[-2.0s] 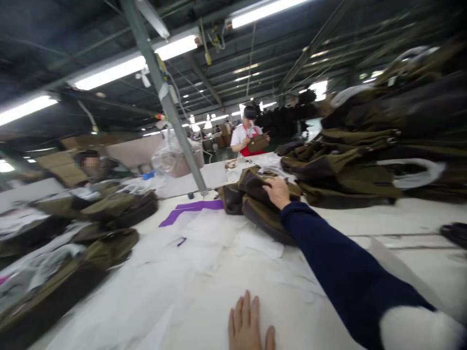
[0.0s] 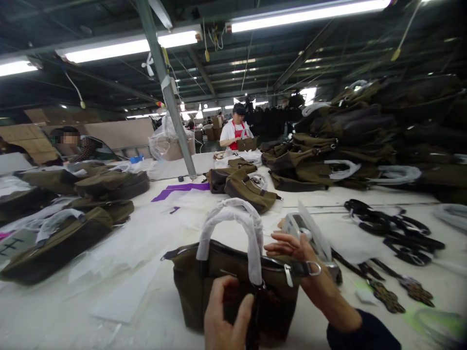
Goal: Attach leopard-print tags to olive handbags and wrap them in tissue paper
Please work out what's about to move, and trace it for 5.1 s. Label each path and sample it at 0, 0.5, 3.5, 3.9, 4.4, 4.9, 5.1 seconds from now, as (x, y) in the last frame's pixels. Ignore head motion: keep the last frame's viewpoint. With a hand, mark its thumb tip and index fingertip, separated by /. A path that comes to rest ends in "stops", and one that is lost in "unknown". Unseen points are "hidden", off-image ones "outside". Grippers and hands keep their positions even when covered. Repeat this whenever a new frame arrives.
olive handbag with wrapped handles: (235, 292) (230, 281) (218, 285) stops
leopard-print tag with braided strap: hidden (259, 272) (252, 282) stops
left hand: (240, 290)/(232, 283) (271, 276)/(257, 267) (259, 279)/(253, 290) (256, 277)/(255, 289) (255, 279)/(255, 287) stops
right hand: (304, 237)/(274, 238) (285, 262)/(268, 254) outside (376, 342)/(373, 344) (326, 302)/(320, 298) (351, 339)/(333, 328) (330, 322)/(318, 315)

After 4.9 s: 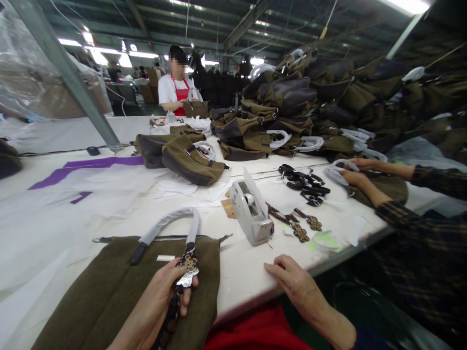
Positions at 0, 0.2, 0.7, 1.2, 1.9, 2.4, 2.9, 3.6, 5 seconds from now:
leopard-print tag with braided strap: (188, 265) (188, 267) (187, 273) (184, 274) (185, 278) (193, 277) (195, 273) (195, 271) (198, 267)
left hand: (191, 262)/(194, 268) (192, 263)/(194, 267) (188, 266)/(191, 271) (189, 274)/(190, 276) (190, 278)/(192, 279) (187, 263)/(194, 275) (191, 257)/(190, 269) (196, 247)/(187, 263) (189, 256)/(183, 259)
right hand: (278, 274)/(266, 271) (264, 269)/(256, 266) (241, 267)/(233, 270) (228, 274)/(233, 272) (209, 265)/(207, 268) (197, 254)/(192, 260) (197, 253)/(192, 259) (200, 251)/(196, 256) (204, 255)/(206, 261)

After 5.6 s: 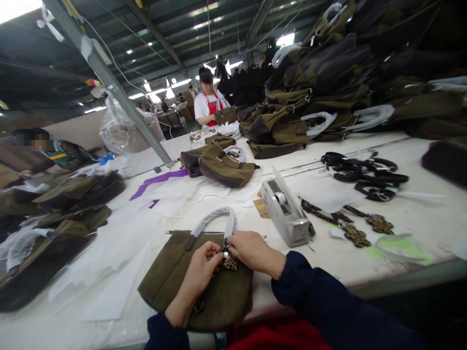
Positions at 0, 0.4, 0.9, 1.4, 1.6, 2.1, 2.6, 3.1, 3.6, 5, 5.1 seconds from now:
leopard-print tag with braided strap: (229, 260) (230, 260) (230, 262) (230, 261) (230, 262) (234, 260) (232, 257) (230, 253) (230, 253) (237, 250) (238, 249)
left hand: (225, 253)/(221, 257) (227, 253)/(223, 257) (228, 254)/(224, 257) (220, 253)/(223, 252) (224, 248)/(227, 253) (224, 243)/(222, 252) (224, 243)/(227, 245) (224, 240)/(232, 240) (224, 242)/(232, 240) (228, 241)/(226, 234) (232, 247)/(230, 241)
right hand: (231, 246)/(232, 250) (231, 248)/(232, 251) (232, 249)/(233, 250) (233, 246)/(230, 248) (233, 245)/(230, 248) (231, 246)/(230, 250) (230, 245)/(234, 249) (232, 241)/(233, 242) (230, 240)/(233, 241) (241, 241)/(248, 249) (239, 239)/(248, 249)

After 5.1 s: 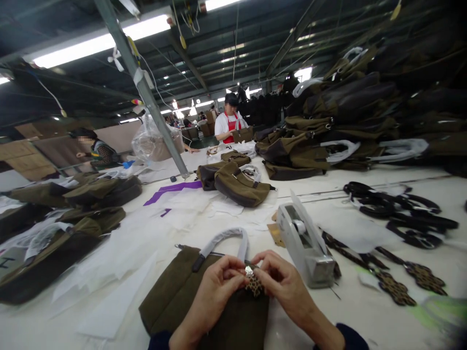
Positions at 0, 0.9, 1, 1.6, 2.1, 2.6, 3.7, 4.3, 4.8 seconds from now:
leopard-print tag with braided strap: (253, 282) (254, 281) (253, 281) (252, 279) (252, 279) (252, 279) (252, 278) (247, 283) (236, 288)
left hand: (247, 278)/(245, 270) (247, 269)/(241, 263) (246, 269)/(241, 263) (245, 270)/(244, 271) (244, 269)/(241, 263) (244, 269)/(241, 262) (242, 271)/(238, 268) (232, 284)/(230, 289) (239, 284)/(235, 293)
right hand: (255, 270)/(264, 283) (247, 265)/(248, 271) (246, 267)/(247, 271) (248, 263)/(248, 268) (247, 263)/(248, 268) (247, 263)/(248, 269) (256, 267)/(255, 261) (253, 288)/(253, 281) (235, 291)/(241, 284)

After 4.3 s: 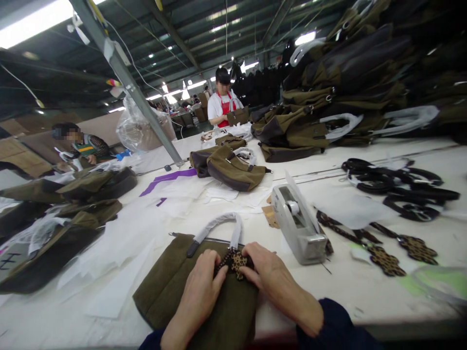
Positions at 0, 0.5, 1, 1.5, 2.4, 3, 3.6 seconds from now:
leopard-print tag with braided strap: (239, 263) (227, 269) (221, 276) (220, 274) (214, 280) (221, 277) (219, 271)
left hand: (224, 266)/(222, 270) (229, 266)/(226, 274) (217, 265)/(216, 269) (214, 264)/(212, 266) (206, 274)/(205, 280) (199, 258)/(200, 265) (197, 258)/(199, 264)
right hand: (245, 268)/(244, 262) (225, 273)/(232, 265) (225, 274)/(229, 268) (222, 272)/(230, 266) (218, 282)/(216, 283) (226, 280)/(226, 268) (228, 286)/(219, 285)

